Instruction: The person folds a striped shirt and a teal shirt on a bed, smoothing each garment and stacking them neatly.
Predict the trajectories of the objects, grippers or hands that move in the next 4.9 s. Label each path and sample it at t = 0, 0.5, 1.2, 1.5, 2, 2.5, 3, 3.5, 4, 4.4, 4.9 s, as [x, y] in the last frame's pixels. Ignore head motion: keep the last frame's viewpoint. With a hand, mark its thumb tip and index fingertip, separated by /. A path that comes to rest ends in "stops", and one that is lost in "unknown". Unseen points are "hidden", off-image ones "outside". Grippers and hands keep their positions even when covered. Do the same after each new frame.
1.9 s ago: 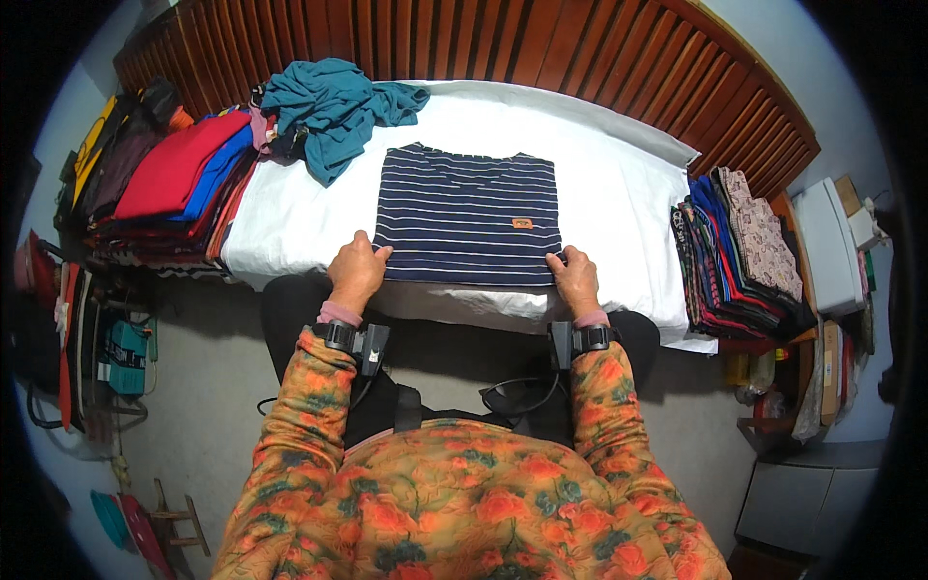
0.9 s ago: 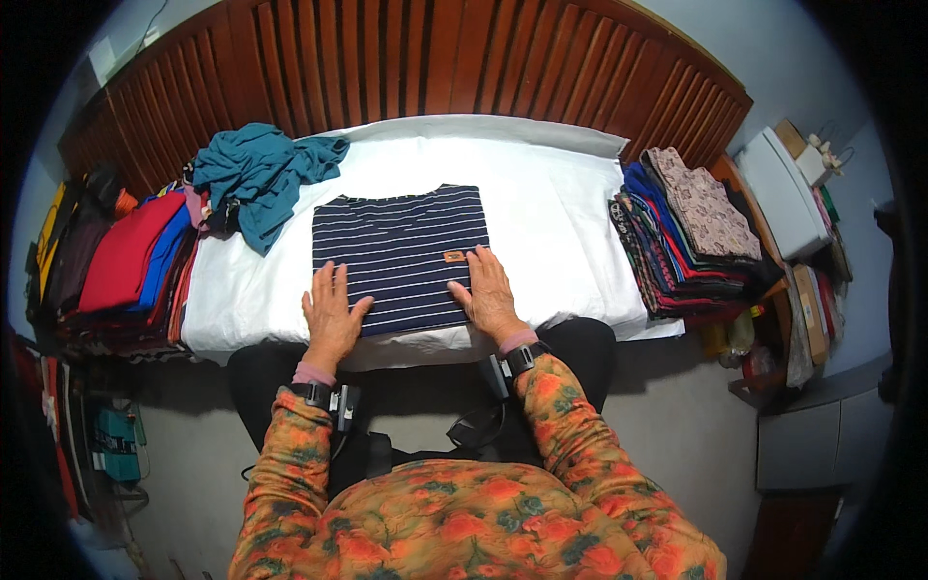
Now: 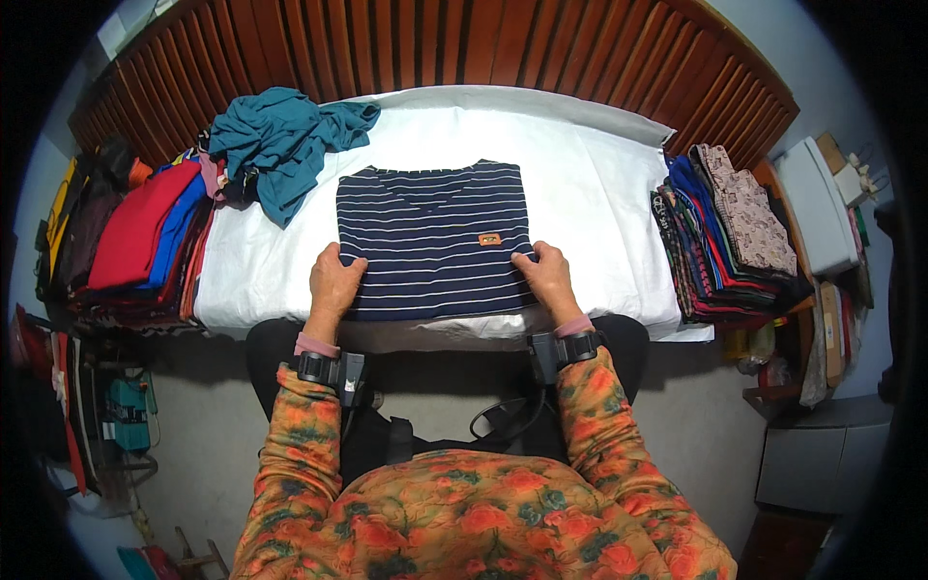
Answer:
navy and white striped shirt: [432, 242] [433, 244] [431, 242] [435, 240] [502, 246] [665, 212] [784, 200] [778, 192] [788, 175] [766, 213] [769, 222]
left hand: [364, 260]/[342, 256] [358, 247]/[360, 252] [350, 245]/[355, 254] [365, 245]/[369, 237] [425, 198]/[428, 194] [596, 131]/[590, 132] [727, 121]/[717, 122] [730, 130]/[726, 127] [744, 145]/[741, 139] [724, 185]/[717, 184] [726, 207]/[716, 202]
right hand: [513, 254]/[527, 260] [509, 254]/[518, 259] [512, 252]/[520, 260] [515, 251]/[517, 251] [583, 234]/[572, 229] [713, 207]/[704, 204] [806, 201]/[797, 194] [799, 200]/[791, 192] [809, 196]/[808, 197] [783, 234]/[781, 239] [784, 251]/[783, 257]

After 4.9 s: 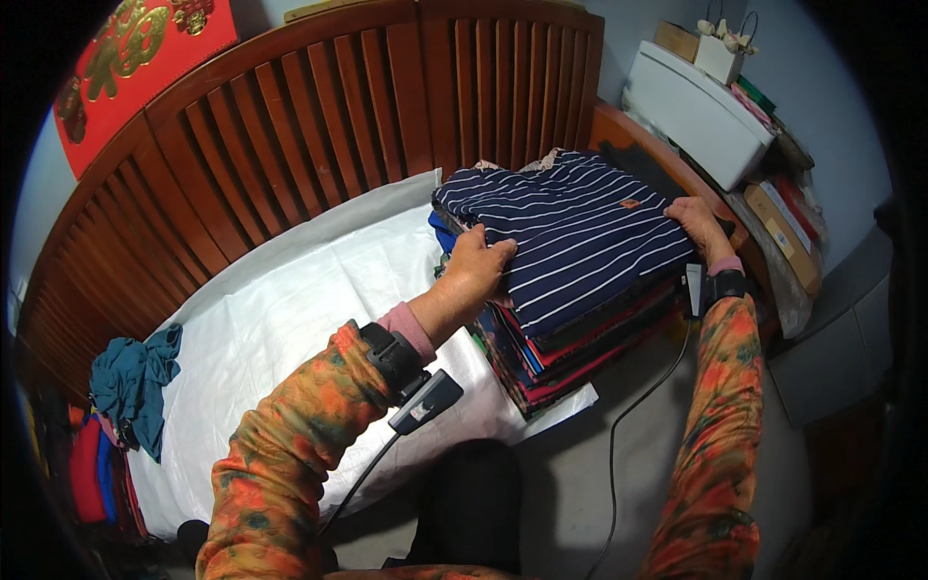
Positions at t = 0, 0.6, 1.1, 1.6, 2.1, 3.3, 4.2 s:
left hand: [514, 241]/[507, 236] [506, 235]/[499, 223] [525, 232]/[514, 194] [564, 290]/[559, 235] [566, 304]/[564, 251] [275, 487]/[275, 476] [269, 494]/[270, 484]
right hand: [663, 211]/[666, 218] [662, 197]/[667, 199] [661, 192]/[668, 202] [611, 207]/[625, 183] [607, 238]/[623, 207] [484, 243]/[505, 184] [469, 219]/[489, 196]

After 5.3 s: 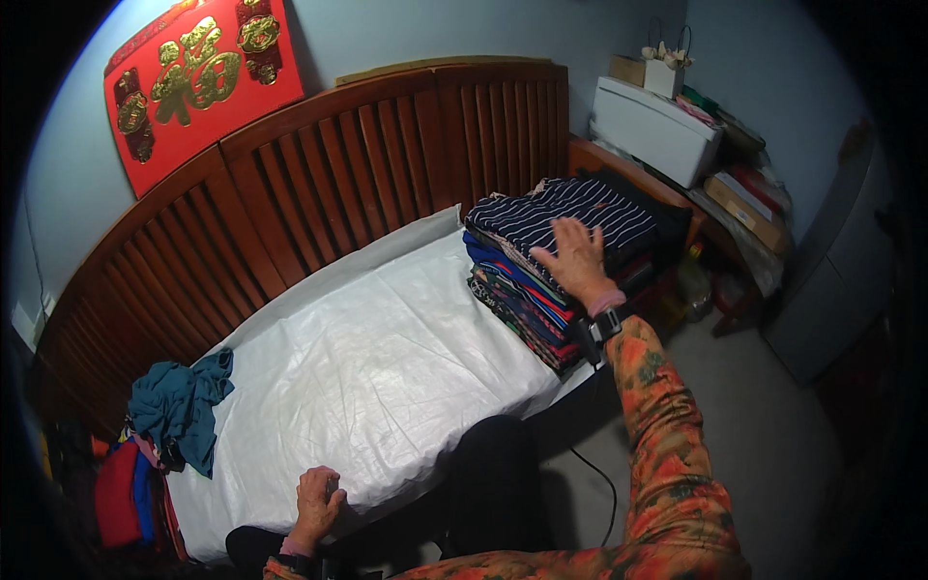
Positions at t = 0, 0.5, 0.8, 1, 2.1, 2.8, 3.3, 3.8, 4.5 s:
left hand: [341, 495]/[336, 478] [339, 492]/[333, 479] [337, 490]/[332, 479] [338, 490]/[332, 479] [337, 482]/[331, 477] [344, 482]/[337, 472] [343, 481]/[336, 470] [237, 453]/[220, 450] [250, 440]/[249, 430]
right hand: [533, 253]/[557, 222] [557, 231]/[580, 208] [562, 247]/[580, 237] [568, 250]/[584, 240] [571, 230]/[585, 210] [475, 328]/[474, 293] [396, 423]/[403, 408] [402, 414]/[400, 407] unknown

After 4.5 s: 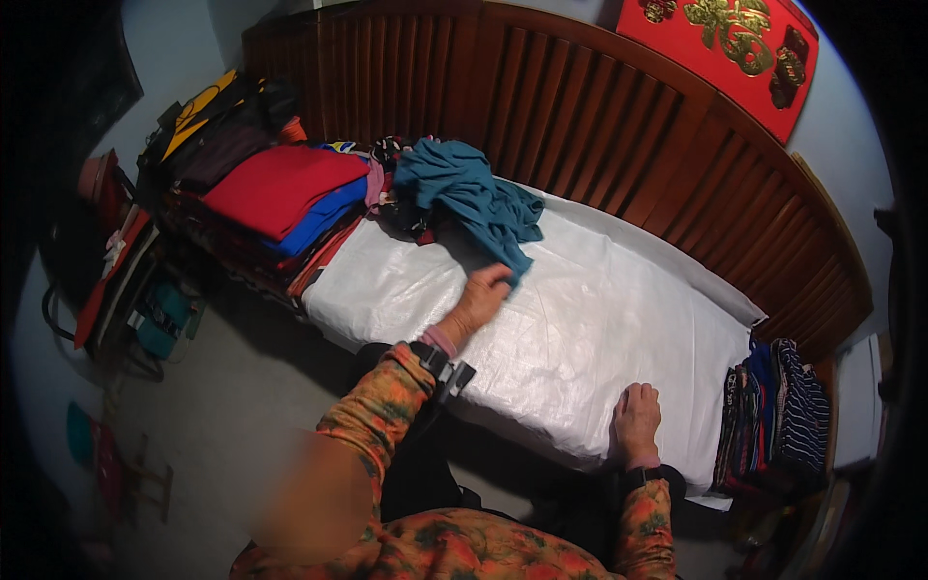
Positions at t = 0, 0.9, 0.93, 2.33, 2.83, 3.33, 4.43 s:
teal long-sleeved shirt: [471, 200] [553, 316] [552, 314] [590, 342] [570, 349] [570, 348] [578, 347]
left hand: [505, 290]/[511, 282] [523, 328]/[521, 305] [523, 327]/[521, 305] [507, 305]/[515, 297] [489, 310]/[502, 270] [513, 328]/[522, 309] [561, 392]/[575, 366]

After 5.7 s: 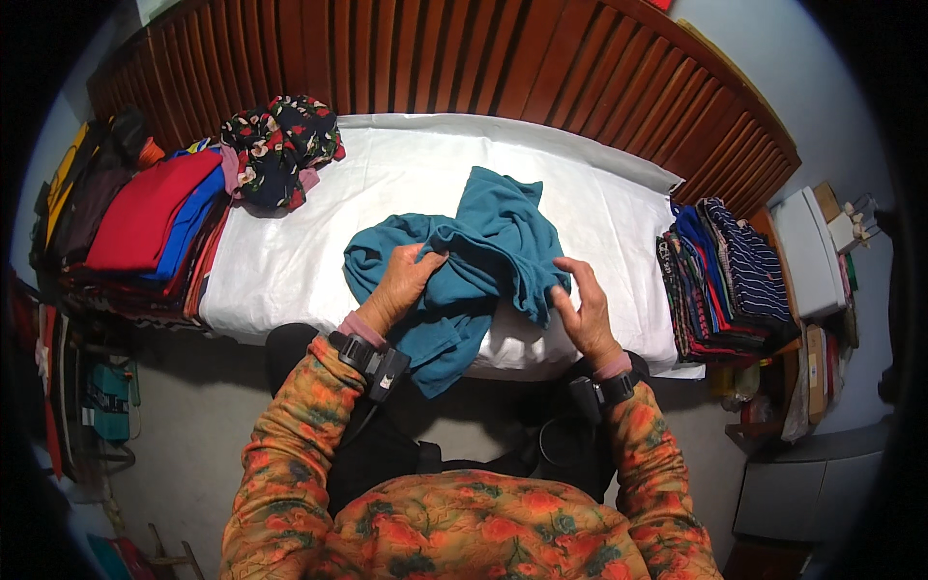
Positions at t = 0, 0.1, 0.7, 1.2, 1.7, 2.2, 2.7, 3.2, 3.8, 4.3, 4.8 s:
teal long-sleeved shirt: [467, 268] [467, 268] [468, 266] [474, 264] [559, 176] [588, 90] [569, 109] [493, 101] [414, 70] [475, 207] [488, 240]
left hand: [445, 250]/[451, 263] [444, 251]/[450, 263] [446, 248]/[455, 258] [440, 284]/[451, 269] [547, 93]/[539, 54] unknown
right hand: [550, 291]/[559, 261] [532, 314]/[550, 268] [554, 270]/[542, 267] [541, 305]/[553, 284] [716, 82]/[716, 70] [797, 48]/[785, 34] unknown

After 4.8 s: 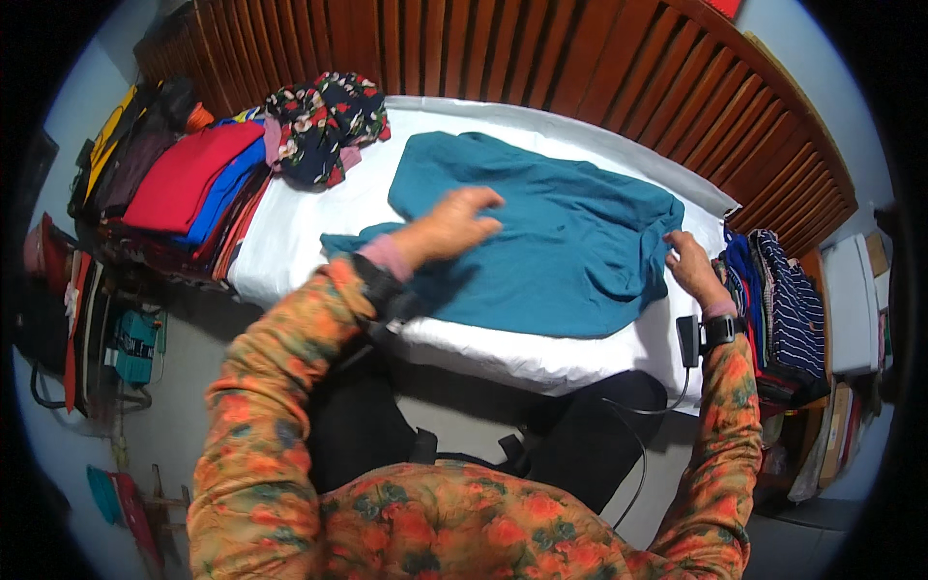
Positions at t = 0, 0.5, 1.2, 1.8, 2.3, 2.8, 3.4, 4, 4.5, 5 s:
teal long-sleeved shirt: [529, 239] [512, 231] [520, 218] [528, 228] [542, 214] [539, 224] [517, 235] [523, 238] [528, 243] [518, 244]
left hand: [496, 228]/[500, 206] [275, 265]/[274, 245] [264, 279]/[263, 256] [339, 281]/[326, 251] [201, 410]/[195, 389] [283, 359]/[280, 339] [357, 246]/[355, 233] [360, 209]/[355, 203] [357, 222]/[353, 220] [423, 177]/[397, 157]
right hand: [667, 257]/[665, 238] [627, 326]/[617, 293] [646, 307]/[639, 295] [648, 328]/[650, 313] [649, 313]/[655, 295] [642, 320]/[649, 308] [645, 317]/[648, 308] [651, 335]/[650, 325] [654, 322]/[647, 320] [642, 226]/[653, 195]

